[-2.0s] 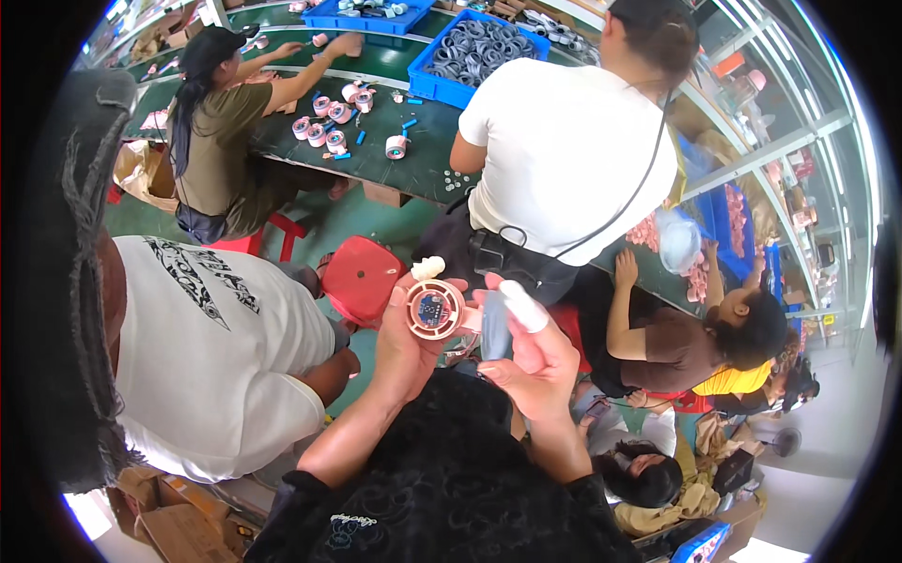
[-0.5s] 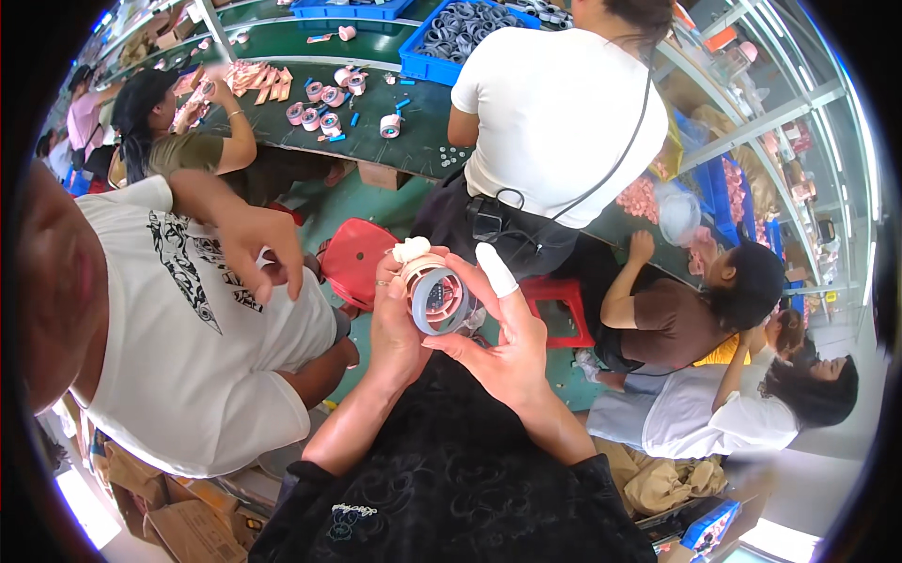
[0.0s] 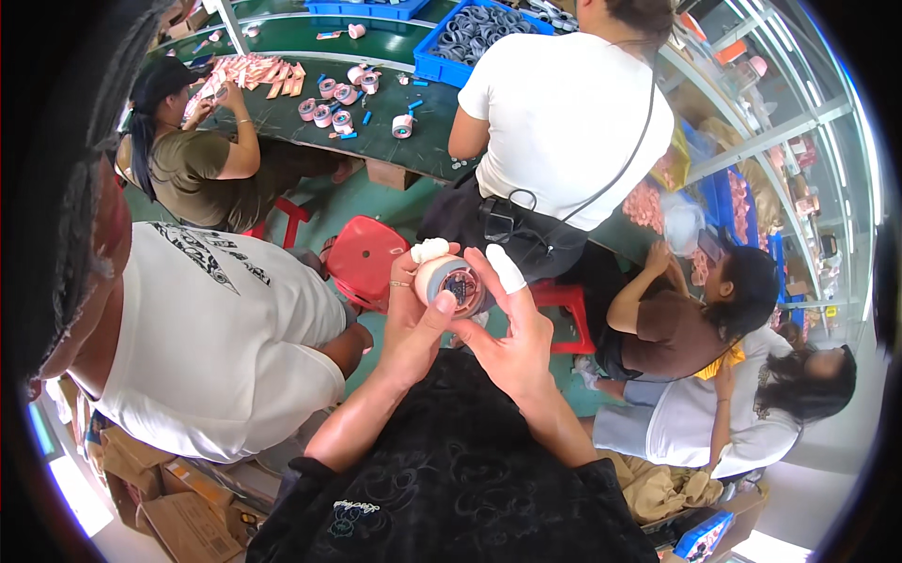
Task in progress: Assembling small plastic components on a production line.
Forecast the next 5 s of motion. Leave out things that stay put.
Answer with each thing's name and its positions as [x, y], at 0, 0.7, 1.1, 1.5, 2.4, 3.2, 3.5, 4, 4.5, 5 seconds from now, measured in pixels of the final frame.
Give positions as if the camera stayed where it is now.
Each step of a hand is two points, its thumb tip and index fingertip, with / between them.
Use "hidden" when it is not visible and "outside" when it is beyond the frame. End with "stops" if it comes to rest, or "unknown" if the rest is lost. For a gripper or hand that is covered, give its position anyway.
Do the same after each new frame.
pink round fan housing with wired circuit board: [447, 283] [459, 298] [467, 294] [453, 297] [479, 283] [513, 279] [520, 290] [546, 289] [506, 254] [518, 251]
grey plastic ring: [454, 287] [471, 327] [470, 324] [449, 323] [478, 309] [519, 301] [527, 315] [559, 302] [515, 267] [529, 268]
left hand: [445, 295]/[438, 248] [461, 361]/[457, 277] [450, 336]/[456, 279] [472, 392]/[460, 285] [494, 336]/[472, 251] [521, 310]/[513, 260] [529, 314]/[522, 278] [553, 330]/[549, 269] [514, 281]/[497, 221] [518, 299]/[513, 230]
right hand: [445, 320]/[497, 245] [493, 331]/[499, 256] [476, 328]/[503, 266] [446, 339]/[482, 268] [503, 322]/[511, 269] [566, 308]/[533, 258] [559, 313]/[521, 266] [598, 290]/[556, 256] [533, 273]/[517, 222] [560, 273]/[507, 228]

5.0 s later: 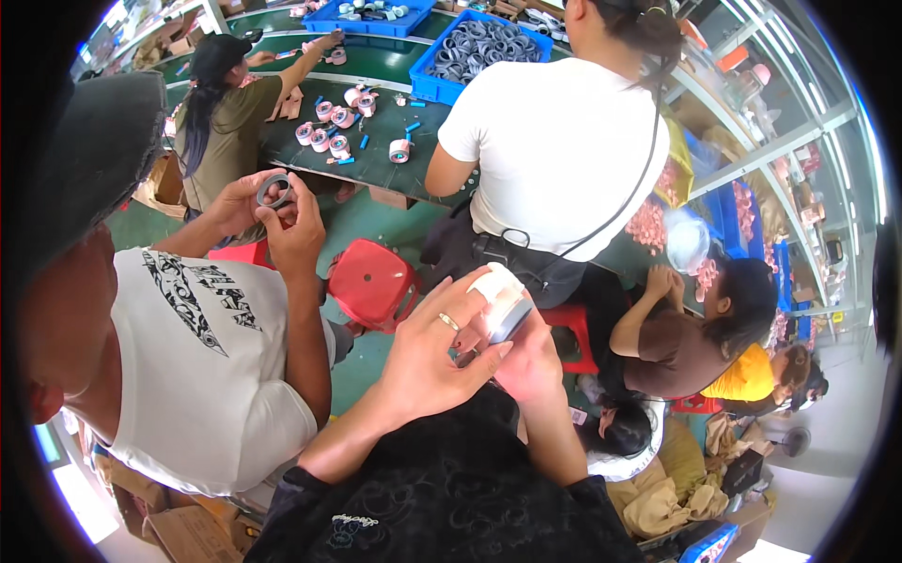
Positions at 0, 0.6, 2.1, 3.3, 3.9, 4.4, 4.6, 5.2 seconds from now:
pink round fan housing with wired circuit board: [500, 303] [495, 310] [464, 307] [406, 331] [427, 351] [471, 328] [476, 314] [457, 314]
grey plastic ring: [512, 320] [508, 330] [466, 317] [406, 346] [425, 363] [488, 329] [492, 312] [477, 309]
left hand: [500, 351]/[495, 284] [499, 351]/[486, 304] [466, 319]/[453, 269] [411, 405]/[431, 288] [441, 401]/[434, 319] [497, 347]/[474, 288] [504, 334]/[475, 276] [491, 325]/[475, 297]
right hand: [541, 327]/[492, 274] [543, 324]/[497, 268] [481, 334]/[488, 267] [408, 354]/[423, 293] [430, 371]/[443, 330] [509, 307]/[483, 300] [509, 293]/[481, 292] [504, 319]/[474, 318]

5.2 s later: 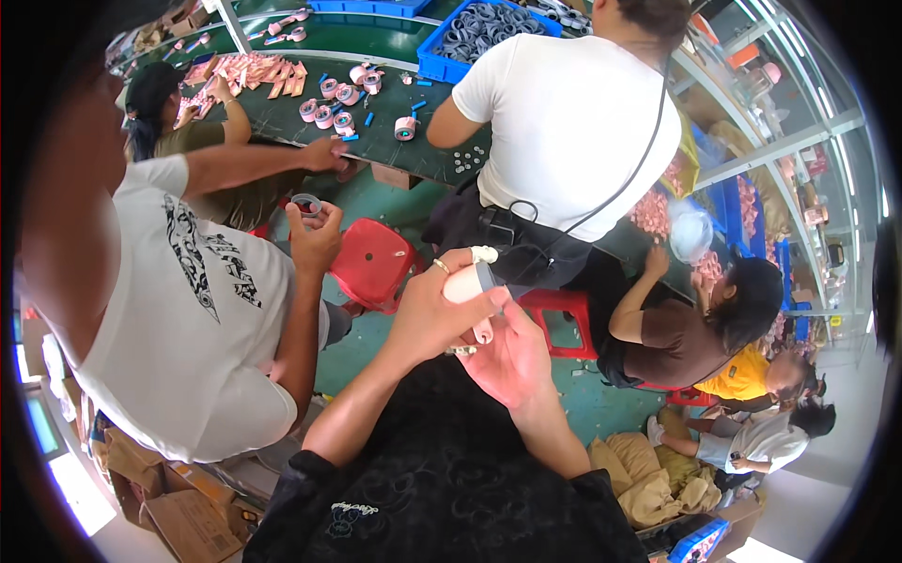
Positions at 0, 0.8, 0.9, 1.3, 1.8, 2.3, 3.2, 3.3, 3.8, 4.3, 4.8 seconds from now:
pink round fan housing with wired circuit board: [467, 284] [478, 321] [485, 328] [579, 320] [670, 267] [685, 272] [673, 294] [673, 293] [678, 303] [675, 310] [675, 293]
grey plastic ring: [486, 280] [497, 321] [503, 329] [593, 330] [675, 279] [687, 284] [676, 306] [675, 306] [680, 315] [678, 319] [680, 301]
left hand: [502, 295]/[485, 268] [479, 299]/[470, 304] [490, 301]/[481, 308] [564, 302]/[574, 297] [680, 274]/[674, 273] [697, 253]/[691, 247] [679, 272]/[681, 253] [679, 272]/[678, 251] [676, 277]/[674, 258] [670, 285]/[672, 276] [668, 274]/[668, 267]
right hand: [513, 291]/[484, 288] [492, 340]/[502, 304] [494, 344]/[507, 311] [575, 334]/[585, 320] [663, 284]/[662, 276] [686, 280]/[660, 261] [691, 301]/[642, 271] [693, 303]/[642, 272] [656, 264]/[645, 260] [639, 235]/[636, 231] [617, 189]/[615, 192]

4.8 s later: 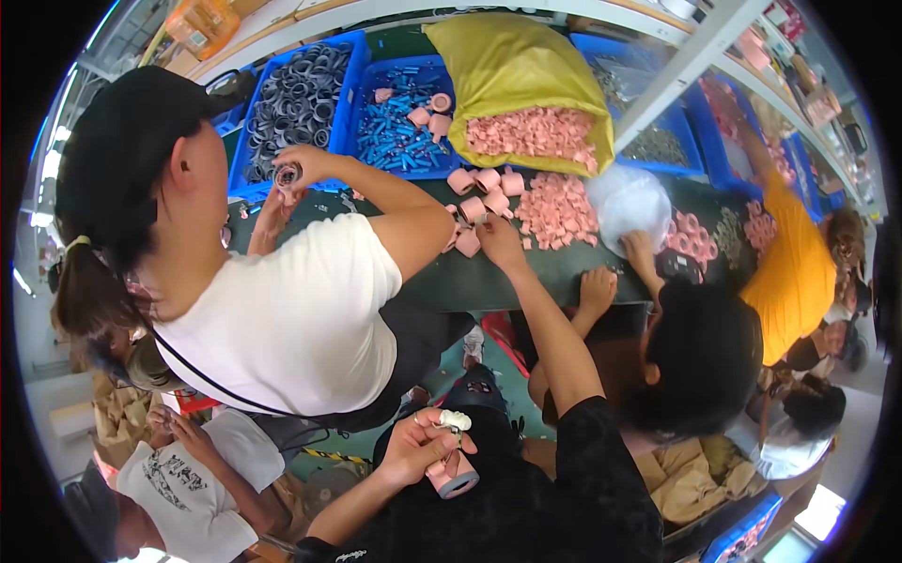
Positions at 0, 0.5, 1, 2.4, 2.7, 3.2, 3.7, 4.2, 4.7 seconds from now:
pink round fan housing with wired circuit board: [451, 473] [451, 434] [445, 442] [296, 511] [277, 533] [271, 542] [275, 536] [281, 538] [271, 531]
grey plastic ring: [458, 484] [459, 445] [453, 451] [302, 516] [283, 538] [276, 547] [279, 538] [288, 543] [277, 534]
left hand: [449, 441]/[458, 423] [435, 421]/[440, 398] [423, 431]/[424, 409] [272, 474]/[276, 470] [257, 504]/[264, 498] [255, 522]/[262, 519] [261, 518]/[264, 512] [257, 507]/[264, 506] [251, 504]/[258, 503]
right hand: [479, 224]/[484, 225] [435, 170]/[435, 166] [435, 161]/[438, 154] [370, 487]/[363, 474] [277, 525]/[274, 511] [269, 530]/[265, 521] [272, 522]/[271, 516] [273, 520]/[271, 516] [266, 511]/[264, 508]

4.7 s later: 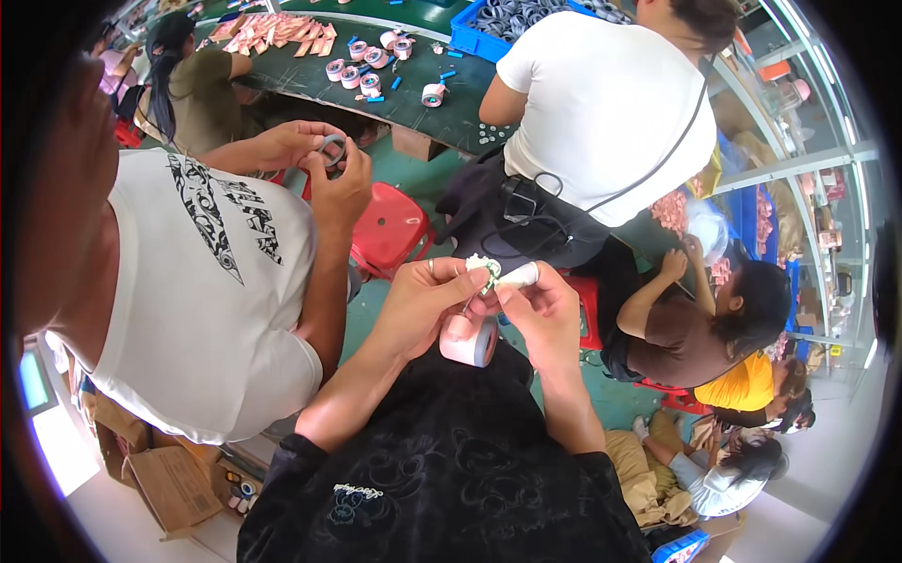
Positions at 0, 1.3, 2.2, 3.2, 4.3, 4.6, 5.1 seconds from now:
pink round fan housing with wired circuit board: [465, 339] [461, 310] [448, 264] [424, 68] [427, 51] stops
grey plastic ring: [485, 342] [475, 312] [461, 262] [425, 66] [428, 50] stops
small blue battery: hidden [499, 299] [360, 206] [401, 71] hidden hidden hidden
left hand: [475, 273]/[486, 276] [475, 255]/[472, 265] [382, 221]/[393, 216] [402, 224]/[408, 218] [392, 262]/[393, 261] [235, 202]/[232, 191] [497, 341]/[496, 342]
right hand: [500, 291]/[501, 284] [495, 266]/[496, 259] [430, 294]/[459, 239] [410, 70]/[438, 62] [378, 140]/[382, 130] [311, 253]/[311, 235] [622, 275]/[627, 268]

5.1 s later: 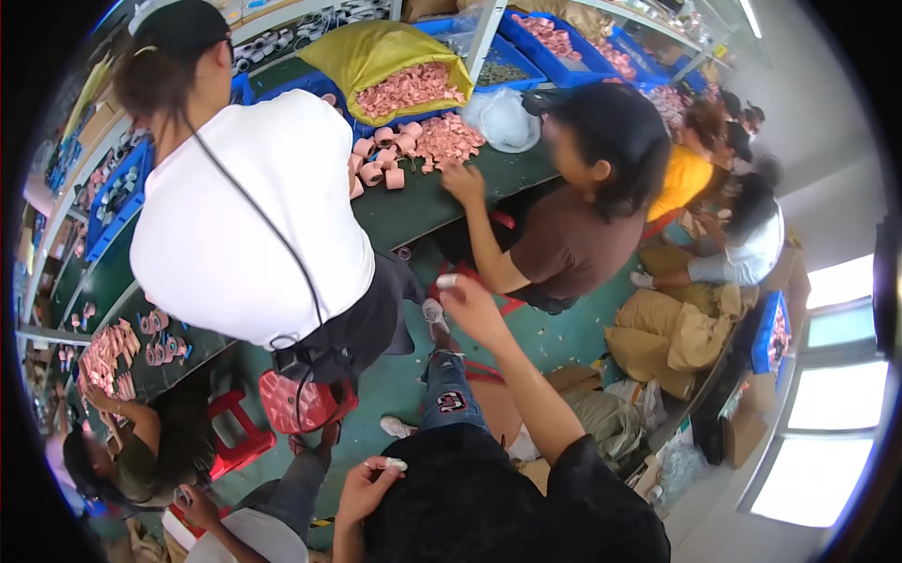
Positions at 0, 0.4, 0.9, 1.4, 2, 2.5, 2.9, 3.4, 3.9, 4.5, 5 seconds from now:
bunch of pink plastic housings: hidden [400, 150] [387, 169] [394, 166] [332, 143] [175, 442] [201, 462] [202, 405] [194, 340] [193, 322] [177, 326]
left hand: [393, 467]/[396, 465] [442, 369]/[439, 362] [431, 258]/[398, 247] [428, 182]/[382, 169] [372, 226]/[224, 206] [209, 456]/[177, 477] [205, 467]/[195, 459] [210, 421]/[202, 415] [199, 354]/[193, 347] [204, 329]/[192, 326] [215, 336]/[193, 341]
right hand: [436, 299]/[437, 283] [379, 189]/[376, 165] [380, 185]/[373, 174] [401, 175]/[404, 162] [276, 165]/[257, 92] [192, 441]/[174, 424] [214, 451]/[200, 439] [222, 405]/[214, 384] [208, 342]/[209, 326] [189, 312]/[195, 293] [182, 330]/[181, 315]

